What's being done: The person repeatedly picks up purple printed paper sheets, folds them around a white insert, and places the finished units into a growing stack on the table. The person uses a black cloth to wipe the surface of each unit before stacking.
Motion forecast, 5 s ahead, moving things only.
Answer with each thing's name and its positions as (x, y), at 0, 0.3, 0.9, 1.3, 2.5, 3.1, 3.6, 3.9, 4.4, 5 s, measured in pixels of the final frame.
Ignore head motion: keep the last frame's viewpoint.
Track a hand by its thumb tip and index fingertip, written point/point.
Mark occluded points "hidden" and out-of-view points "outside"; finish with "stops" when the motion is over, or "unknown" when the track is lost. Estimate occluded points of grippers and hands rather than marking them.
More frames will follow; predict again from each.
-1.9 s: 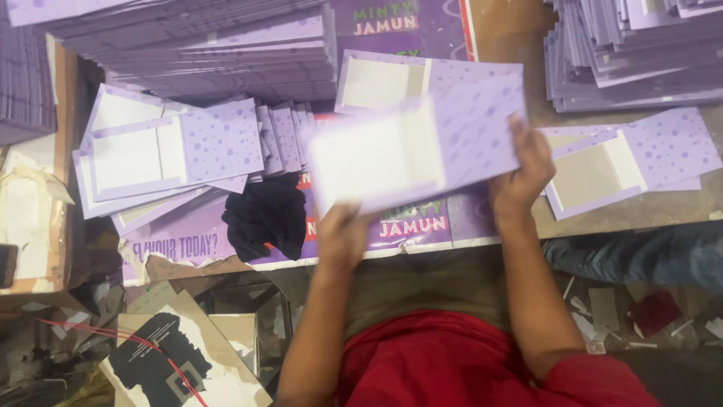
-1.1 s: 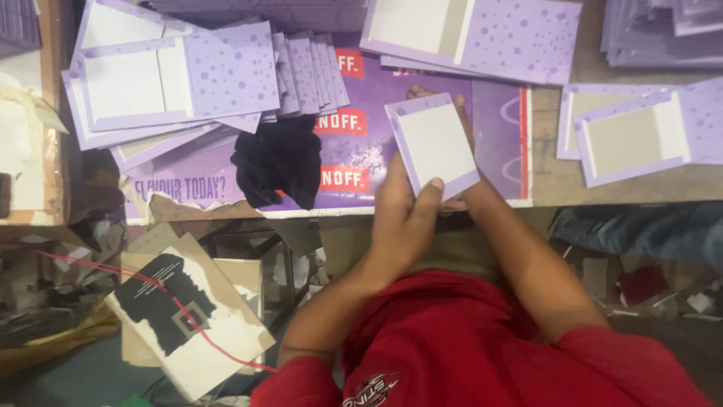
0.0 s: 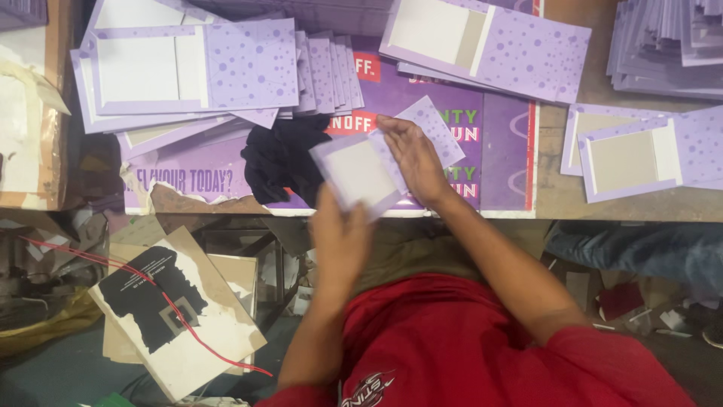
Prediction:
purple dotted folding card with white insert: (386, 161) (372, 163) (373, 171) (371, 166) (406, 152) (377, 162) (386, 155) (397, 172) (443, 155) (433, 168)
black cloth: (282, 158) (282, 158) (282, 158) (282, 158) (282, 158) (282, 158) (282, 158) (282, 158) (275, 155) (406, 130)
left hand: (358, 200)/(351, 178) (312, 210)/(289, 198) (385, 160)/(373, 135) (384, 157)/(374, 131) (374, 155)/(369, 155) (367, 199)/(375, 215) (367, 189)/(367, 188) (361, 181)/(366, 151) (316, 136)/(283, 95) (432, 172)/(440, 159)
right hand: (415, 128)/(384, 122) (427, 145)/(446, 113) (414, 131)/(435, 99) (423, 161)/(447, 120) (425, 103)/(435, 64) (372, 181)/(377, 168) (386, 214)/(393, 192) (448, 180)/(521, 89) (500, 172)/(508, 155) (486, 174)/(494, 162)

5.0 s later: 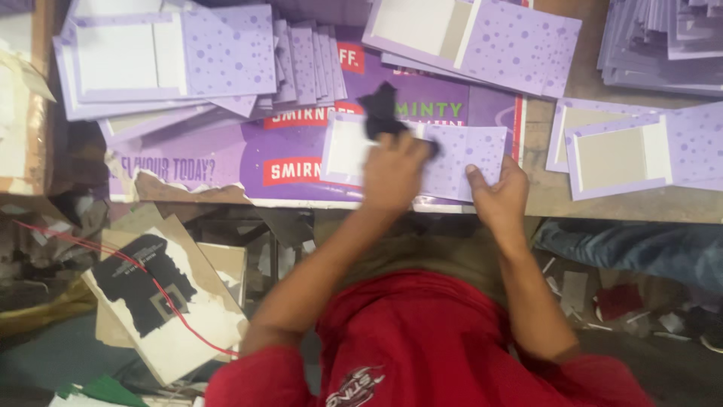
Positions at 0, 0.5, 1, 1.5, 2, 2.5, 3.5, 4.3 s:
purple dotted folding card with white insert: (418, 158) (424, 162) (428, 161) (426, 159) (423, 177) (413, 217) (184, 31) (180, 23)
black cloth: (390, 119) (381, 129) (337, 123) (385, 103) (418, 132) (407, 30) (388, 61) (335, 161)
purple dotted folding card with white insert and grey strip: (471, 37) (471, 37) (471, 37) (471, 37) (471, 37) (471, 37) (471, 37) (485, 29)
left hand: (416, 163)/(424, 150) (409, 186)/(406, 180) (353, 152)/(349, 145) (412, 135)/(417, 124) (426, 155)/(420, 149) (421, 69)/(402, 54) (120, 29)/outside (311, 100)/(297, 118)
right hand: (472, 167)/(481, 155) (475, 167)/(485, 152) (474, 169)/(485, 153) (494, 164)/(491, 158) (490, 174)/(482, 179) (480, 200)/(478, 203) (361, 68)/(390, 13) (507, 97)/(544, 10)

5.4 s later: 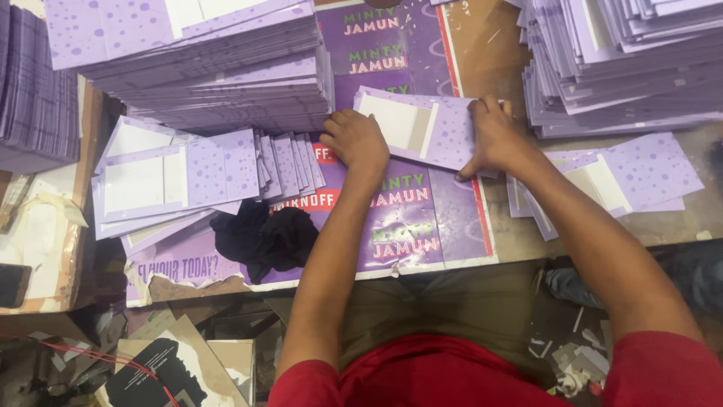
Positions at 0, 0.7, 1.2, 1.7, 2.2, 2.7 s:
purple dotted folding card with white insert and grey strip: (435, 130) (437, 108) (414, 131) (357, 238) (349, 238) (348, 242)
purple dotted folding card with white insert: hidden (420, 152) (429, 144) (401, 135) stops
left hand: (369, 115)/(344, 117) (392, 98)/(399, 93) (332, 153)/(340, 137) (310, 271)/(313, 263) (306, 269)/(310, 259) (312, 268)/(316, 260)
right hand: (462, 180)/(474, 108) (454, 176)/(472, 99) (498, 148)/(476, 146) (406, 215)/(417, 187) (412, 245)/(425, 221) (397, 197)/(413, 197)

